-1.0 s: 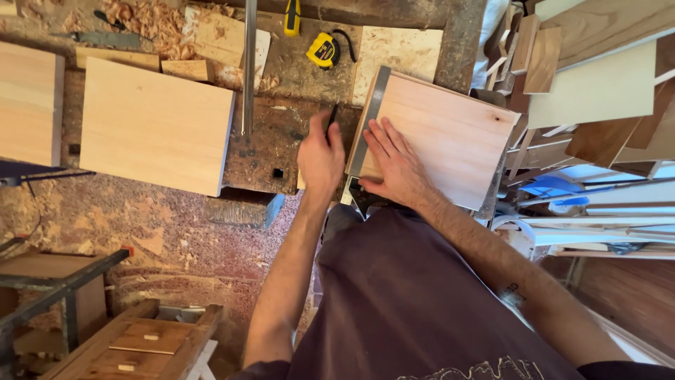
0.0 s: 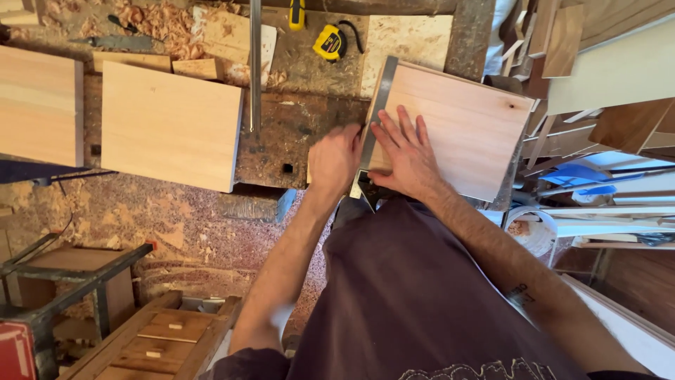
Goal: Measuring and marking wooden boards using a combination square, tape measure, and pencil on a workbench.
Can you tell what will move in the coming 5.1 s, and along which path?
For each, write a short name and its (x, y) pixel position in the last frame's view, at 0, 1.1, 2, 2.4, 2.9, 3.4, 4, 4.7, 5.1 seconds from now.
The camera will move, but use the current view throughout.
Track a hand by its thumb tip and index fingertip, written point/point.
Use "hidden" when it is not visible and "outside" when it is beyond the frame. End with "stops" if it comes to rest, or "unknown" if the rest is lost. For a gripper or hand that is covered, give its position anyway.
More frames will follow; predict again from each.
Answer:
combination square with steel blade and black head: (368, 146) (279, 212) (285, 136) (280, 142) (280, 142) (280, 142) (280, 142) (272, 145) (309, 138)
black pencil: hidden (263, 255) (334, 171) (366, 134) (349, 107) (351, 107) (271, 224) (175, 269) (81, 196)
yellow and black tape measure: (330, 43) (330, 43) (360, 109) (431, 165) (557, 166) (553, 166) (349, 65) (360, 66) (360, 66)
left hand: (359, 141)/(360, 134) (289, 243)/(282, 258) (277, 162)/(257, 166) (386, 142)/(372, 140) (382, 112)/(373, 118) (391, 112)/(382, 122) (269, 236)/(265, 249) (143, 271)/(150, 281) (31, 192)/(34, 198)
right hand: (370, 178)/(372, 125) (419, 123)/(414, 102) (348, 128)/(353, 100) (415, 177)/(424, 159) (552, 163)/(548, 170) (558, 160)/(547, 160) (333, 75)/(343, 61) (240, 199)/(255, 157) (272, 175)/(290, 153)

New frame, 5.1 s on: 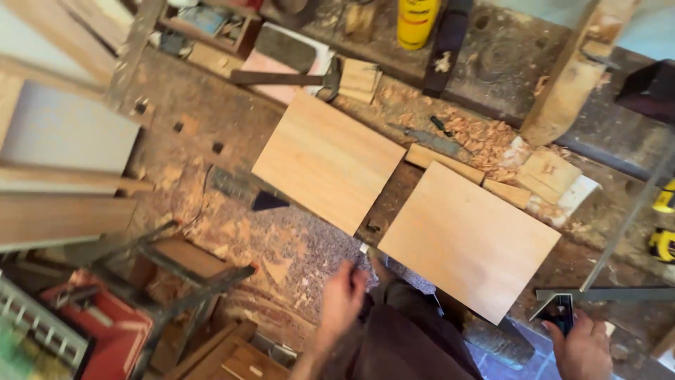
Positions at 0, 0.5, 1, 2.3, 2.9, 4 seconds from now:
combination square with steel blade and black head: (591, 296) (521, 265) (420, 222) (238, 6) outside outside
black pencil: (354, 269) (278, 101) (291, 47) (270, 37) stops
dark sanding belt loop: (292, 11) (292, 11) (292, 11) outside outside (161, 26)
left hand: (363, 273)/(357, 277) (268, 108)/(268, 107) (270, 37)/(275, 35) (235, 29)/(236, 34) (295, 28)/(281, 18) (206, 65)/(205, 57)

